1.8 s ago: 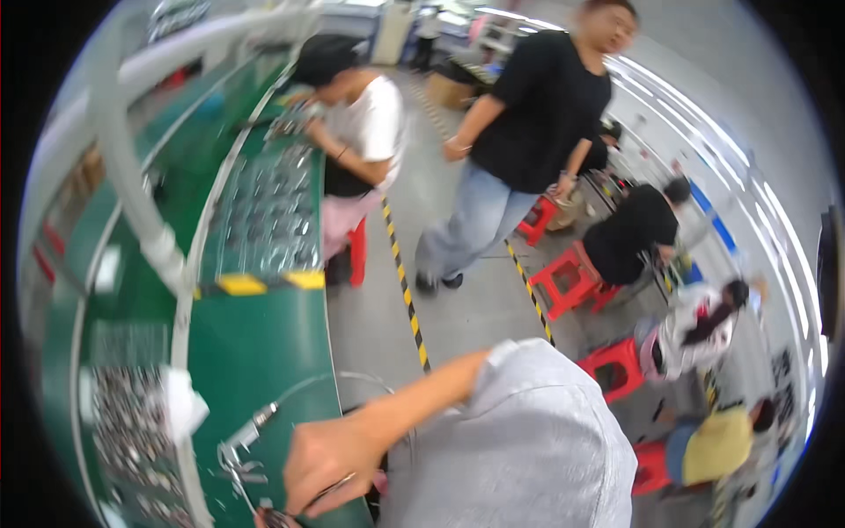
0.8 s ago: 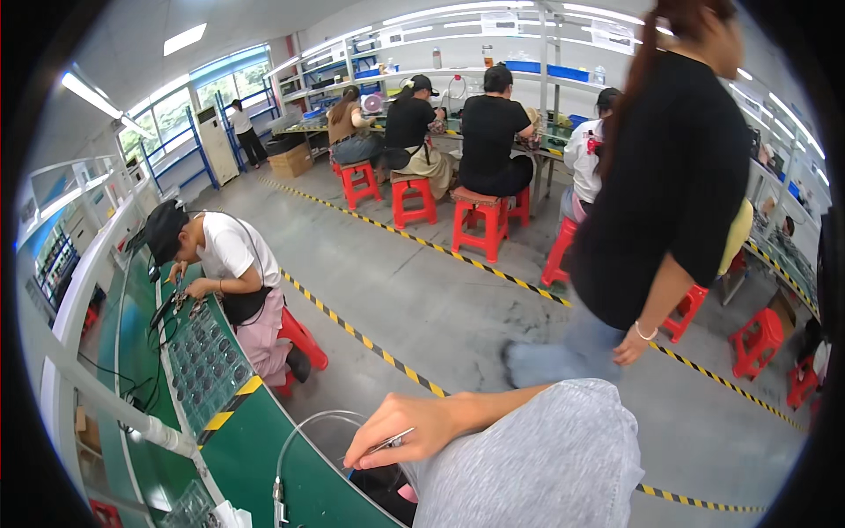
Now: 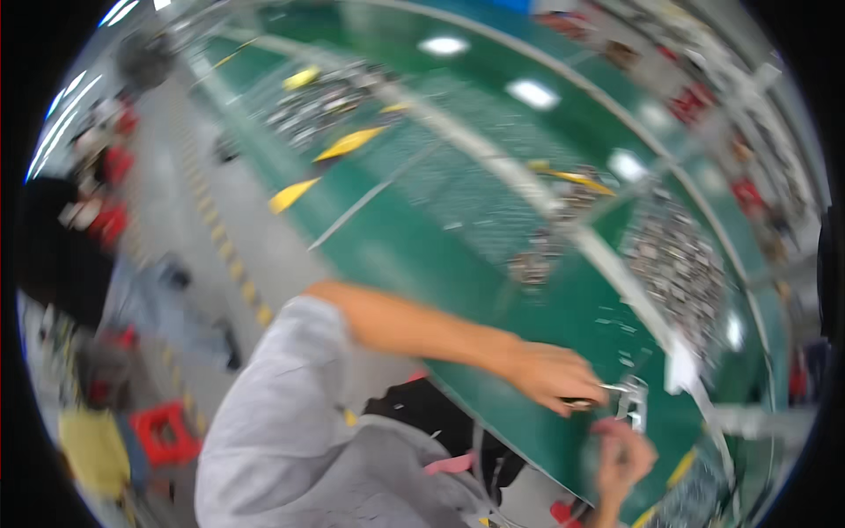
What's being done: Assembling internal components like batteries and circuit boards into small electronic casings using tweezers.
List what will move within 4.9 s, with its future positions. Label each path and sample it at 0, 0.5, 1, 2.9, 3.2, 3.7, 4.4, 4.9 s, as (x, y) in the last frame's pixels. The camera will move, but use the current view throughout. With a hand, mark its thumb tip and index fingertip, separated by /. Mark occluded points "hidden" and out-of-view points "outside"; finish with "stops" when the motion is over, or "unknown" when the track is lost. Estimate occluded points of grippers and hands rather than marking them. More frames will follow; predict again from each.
metal tweezers: (624, 471) (653, 406) (642, 397) (608, 429) (607, 429) (602, 432) (597, 430) (593, 434)
left hand: (561, 420)/(598, 405) (578, 418)/(606, 400) (577, 417)/(603, 397) (562, 401)/(596, 385) (564, 404)/(610, 383) (569, 406)/(610, 382) unknown
right hand: (611, 435)/(611, 424) (652, 388)/(657, 377) (638, 376)/(642, 368) (596, 419)/(604, 409) (596, 420)/(601, 411) (598, 420)/(600, 412) (585, 426)/(602, 413) (584, 424)/(595, 415)

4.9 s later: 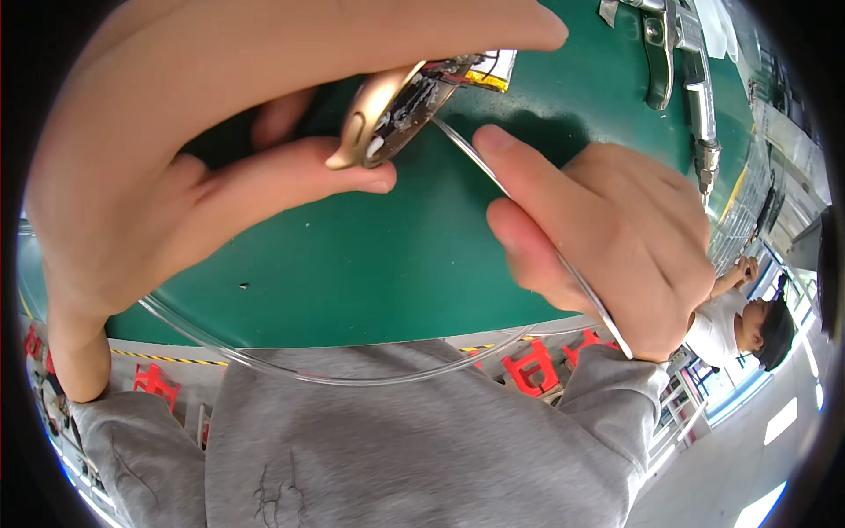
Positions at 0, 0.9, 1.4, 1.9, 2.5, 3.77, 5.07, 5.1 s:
round gold watch casing with attached battery: hidden hidden (393, 101) (393, 103) (389, 125) (384, 152) (415, 127) (411, 130)
metal tweezers: (535, 230) (513, 219) (433, 146) (458, 131) (463, 149) (525, 241) (521, 229) (517, 232)
right hand: (493, 186)/(517, 150) (462, 201)/(499, 128) (460, 199)/(474, 131) (468, 191)/(489, 123) (470, 198)/(485, 130) (463, 217)/(486, 132) (483, 200)/(498, 127) (477, 201)/(495, 126)

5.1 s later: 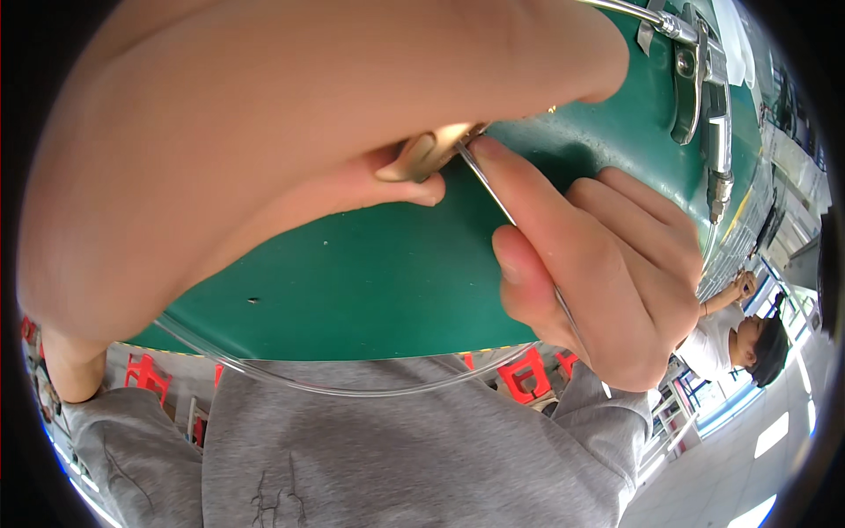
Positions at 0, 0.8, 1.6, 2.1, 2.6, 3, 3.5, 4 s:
round gold watch casing with attached battery: (433, 149) (455, 109) (426, 164) (440, 110) (438, 111) (426, 140) (408, 191) (411, 203)
metal tweezers: (536, 260) (539, 254) (568, 256) (572, 261) (576, 247) (558, 249) (549, 267) (533, 264)
left hand: (489, 180)/(571, 53) (480, 214)/(581, 90) (436, 208)/(534, 72) (420, 209)/(522, 71) (388, 206)/(481, 55) (315, 177)/(374, 27) (416, 153)/(504, 15) (441, 158)/(537, 27)
right hand: (497, 226)/(519, 149) (489, 218)/(527, 140) (515, 235)/(548, 152) (529, 228)/(546, 153) (532, 206)/(544, 136) (516, 215)/(534, 144) (476, 260)/(532, 176) (464, 252)/(526, 212)

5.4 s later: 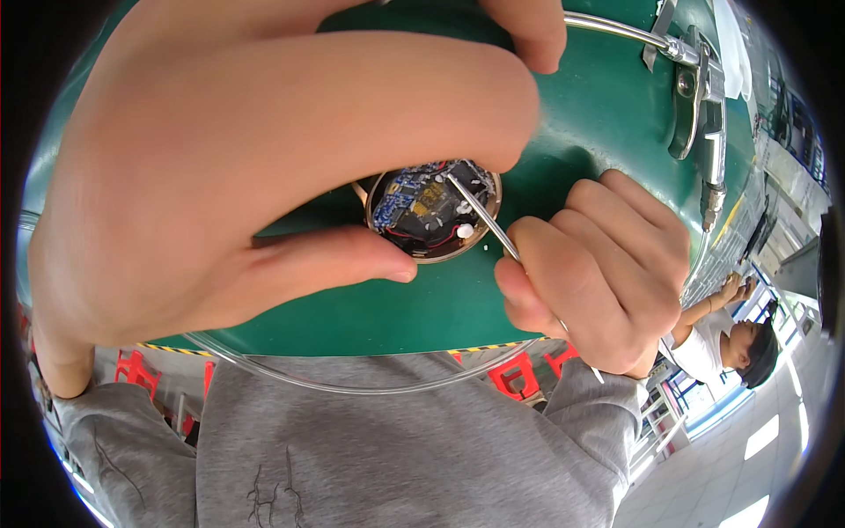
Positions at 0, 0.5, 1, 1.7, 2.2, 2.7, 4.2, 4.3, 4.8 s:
round gold watch casing with attached battery: (433, 205) (443, 203) (451, 202) (443, 200) (439, 202) (442, 202) (471, 196) (474, 194) (439, 148)
metal tweezers: (528, 267) (543, 257) (550, 260) (545, 270) (541, 271) (549, 281) (613, 270) (621, 267) (680, 279)
left hand: (480, 161)/(587, 49) (509, 151)/(615, 50) (432, 171)/(549, 37) (470, 154)/(585, 30) (480, 135)/(590, 18) (544, 141)/(655, 32) (622, 78)/(699, 5) (648, 86)/(719, 22) (270, 138)/(279, 4)
right hand: (481, 258)/(531, 223) (501, 234)/(544, 212) (520, 240)/(558, 219) (515, 247)/(555, 229) (521, 242)/(556, 233) (531, 247)/(567, 236) (566, 221)/(598, 230) (574, 221)/(603, 232) (666, 275)/(634, 201)

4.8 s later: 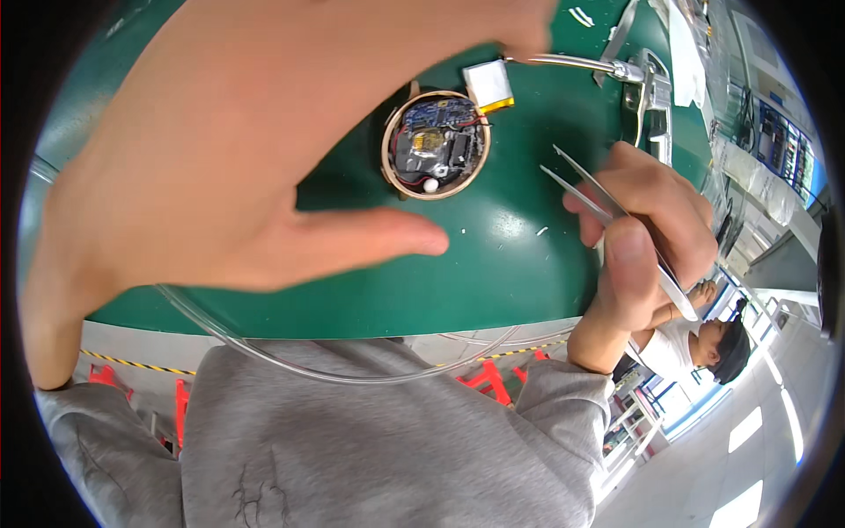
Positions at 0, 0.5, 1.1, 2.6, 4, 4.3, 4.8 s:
round gold watch casing with attached battery: (436, 145) (455, 101) (468, 89) (446, 71) (445, 91) stops
metal tweezers: (627, 238) (613, 189) (672, 185) (672, 155) stops
thin flat metal blade: (617, 41) (617, 41) (617, 41) (469, 89) (466, 99) (477, 92) (478, 84)
metal air blow gun with clear hose: (652, 92) (652, 92) (703, 135) (695, 148) stops
left hand: (292, 129)/(332, 17) (390, 123)/(511, 51) (398, 117)/(511, 61) (428, 132)/(513, 20) (432, 134)/(494, 22) (427, 132)/(496, 23) (427, 135)/(504, 29)
right hand: (616, 239)/(589, 191) (570, 167)/(589, 111) (659, 164)/(653, 122) (500, 96)/(536, 87) stops

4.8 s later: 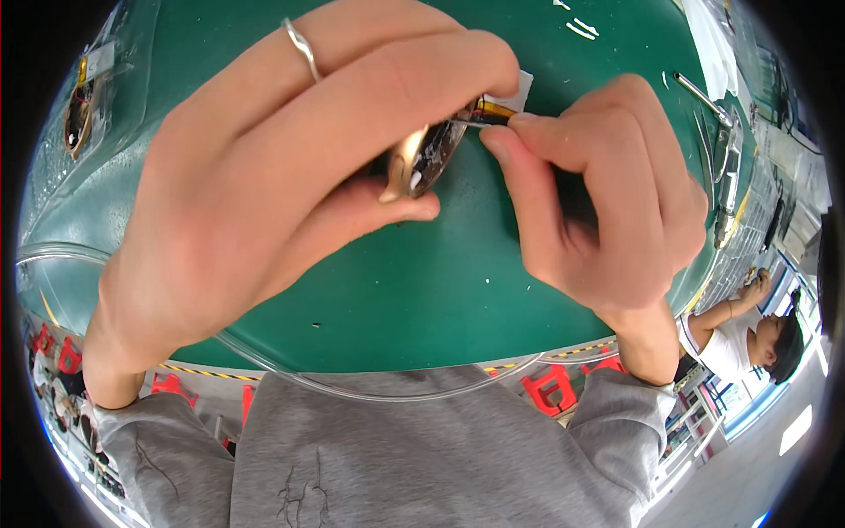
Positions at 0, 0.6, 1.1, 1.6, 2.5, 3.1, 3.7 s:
round gold watch casing with attached battery: (430, 150) (441, 127) (441, 140) (446, 175) (440, 142) (439, 150) (438, 170)
thin flat metal blade: (475, 124) (460, 141) (456, 144) (472, 139) (488, 134) (498, 131) (606, 122)
left hand: (416, 208)/(470, 75) (403, 199)/(486, 57) (399, 176)/(473, 73) (377, 185)/(472, 89) (383, 176)/(460, 65) (406, 209)/(468, 93) (399, 141)/(449, 78)
right hand: (500, 132)/(528, 130) (498, 133)/(528, 136) (496, 141)/(520, 141) (500, 148)/(531, 144) (494, 172)/(546, 168) (528, 130)/(556, 137) (594, 136)/(603, 92)

